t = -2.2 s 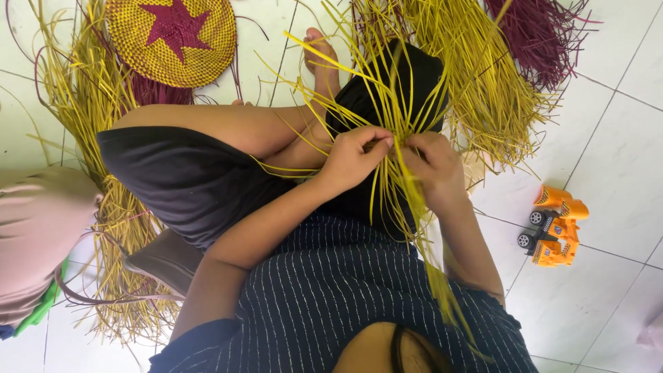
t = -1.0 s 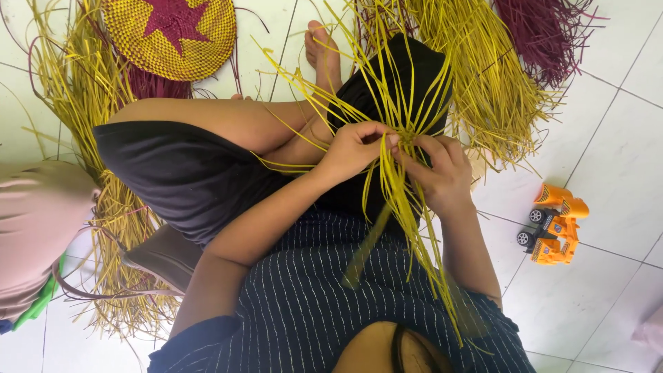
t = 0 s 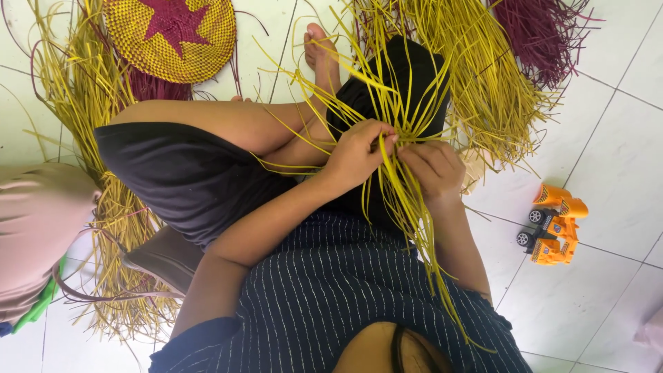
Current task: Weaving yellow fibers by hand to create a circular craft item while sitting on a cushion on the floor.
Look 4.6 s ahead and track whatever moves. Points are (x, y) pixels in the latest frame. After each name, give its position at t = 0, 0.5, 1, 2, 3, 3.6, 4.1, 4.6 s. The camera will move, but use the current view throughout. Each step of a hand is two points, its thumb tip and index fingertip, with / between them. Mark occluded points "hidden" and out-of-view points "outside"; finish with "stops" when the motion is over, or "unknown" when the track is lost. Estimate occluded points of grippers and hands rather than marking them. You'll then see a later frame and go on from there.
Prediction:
partly woven yellow fiber bunch: (404, 140) (402, 139) (403, 140) (402, 139) (397, 138) (393, 143) (397, 146) (389, 152)
left hand: (394, 135)/(395, 133) (397, 140)/(403, 137) (401, 146)/(400, 143) (396, 145)/(400, 141) (397, 138)/(392, 144) (396, 137)/(394, 137) (403, 142)/(401, 139) (374, 61)/(350, 32)
right hand: (399, 156)/(400, 152) (404, 135)/(403, 131) (409, 144)/(406, 140) (412, 134)/(408, 133) (400, 133)/(402, 133) (390, 178)/(391, 176) (388, 167)/(392, 176) (385, 169)/(410, 184)

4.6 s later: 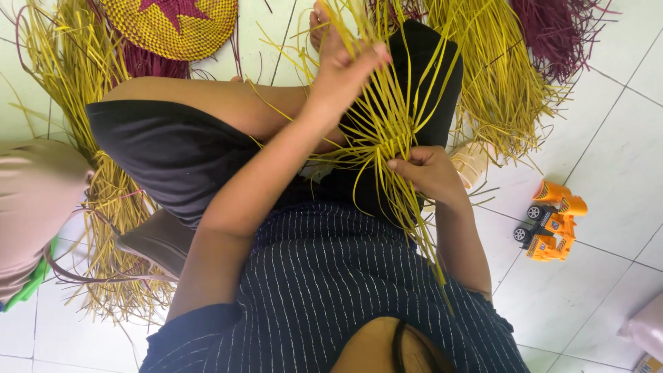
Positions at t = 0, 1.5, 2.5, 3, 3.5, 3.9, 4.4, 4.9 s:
partly woven yellow fiber bunch: (395, 145) (399, 138) (401, 137) (405, 137) (409, 143) (403, 136) stops
left hand: (386, 49)/(361, 16) (394, 124)/(381, 134) (394, 128)/(383, 135) (400, 134)/(386, 141) (405, 140)/(393, 141) (417, 131)/(401, 140) (406, 118)/(388, 133) (391, 133)/(378, 141)
right hand: (389, 162)/(414, 179) (377, 162)/(396, 171) (381, 159)/(401, 170) (447, 204)/(451, 198) (469, 154)/(435, 149) (382, 163)/(392, 167) (367, 166)/(395, 162) (376, 156)/(399, 164)

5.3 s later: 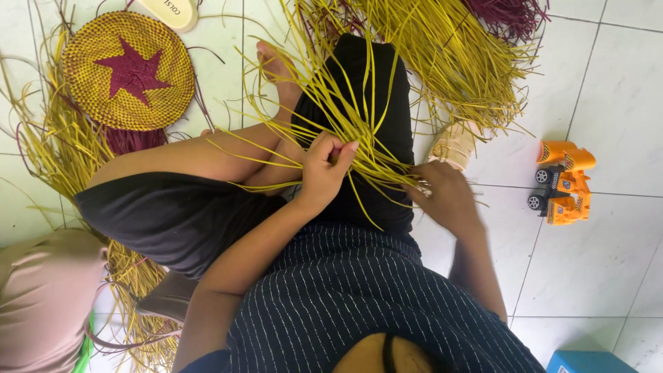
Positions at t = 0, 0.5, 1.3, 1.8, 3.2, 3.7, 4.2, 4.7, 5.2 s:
single yellow fiber strand: hidden hidden hidden hidden hidden hidden (566, 35) (311, 196) (330, 167)
left hand: (354, 142)/(340, 158) (357, 144)/(344, 158) (358, 140)/(344, 155) (359, 141)/(347, 155) (359, 137)/(344, 152) (360, 135)/(346, 150) (362, 143)/(349, 156) (346, 173)/(326, 171) (349, 159)/(343, 141)
right hand: (406, 187)/(413, 173) (514, 96)/(512, 96) (461, 46)/(462, 44) (448, 57)/(438, 56) (486, 19)/(488, 15) (455, 33)/(458, 32) outside (382, 135)/(379, 134) (382, 139)/(386, 144)

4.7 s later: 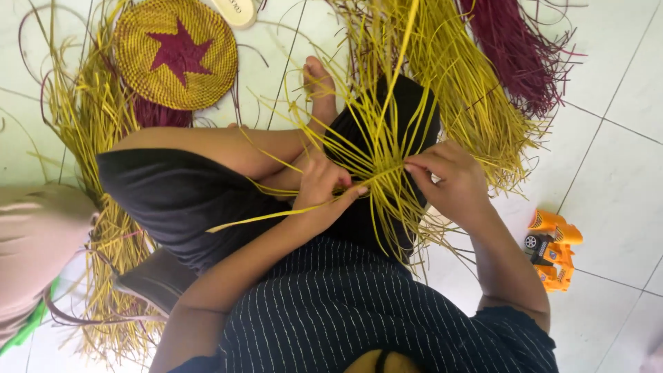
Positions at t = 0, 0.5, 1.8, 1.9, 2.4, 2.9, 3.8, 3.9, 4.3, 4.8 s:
single yellow fiber strand: (326, 203) (350, 181) (364, 171) (367, 171) (369, 171) (372, 173) hidden hidden hidden hidden
left hand: (364, 189)/(345, 184) (372, 177)/(371, 159) (366, 170)/(365, 165) (370, 172)/(368, 167) (368, 172)/(371, 169) (369, 174)/(373, 169) (372, 175)/(374, 173) (372, 176)/(373, 173) (375, 181)/(376, 180) (376, 174)/(380, 174)
right hand: (408, 162)/(406, 161) (404, 167)/(408, 172) (402, 167)/(403, 167) (399, 167)/(401, 168) (452, 141)/(445, 144) (415, 169)/(429, 173) (377, 182)/(376, 182) (391, 187)/(394, 182) (382, 185)/(383, 178) (395, 188)/(390, 180)

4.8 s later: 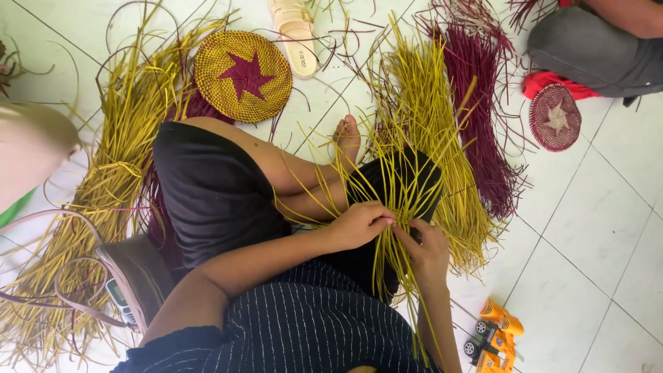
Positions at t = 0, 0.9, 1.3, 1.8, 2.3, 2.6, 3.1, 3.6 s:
right hand: (398, 236)/(396, 227) (400, 237)/(399, 225) (402, 224)/(402, 220) (403, 231)/(396, 227) (403, 223)/(403, 217) (403, 231)/(396, 231) (407, 223)/(405, 219) (399, 232)/(398, 234)

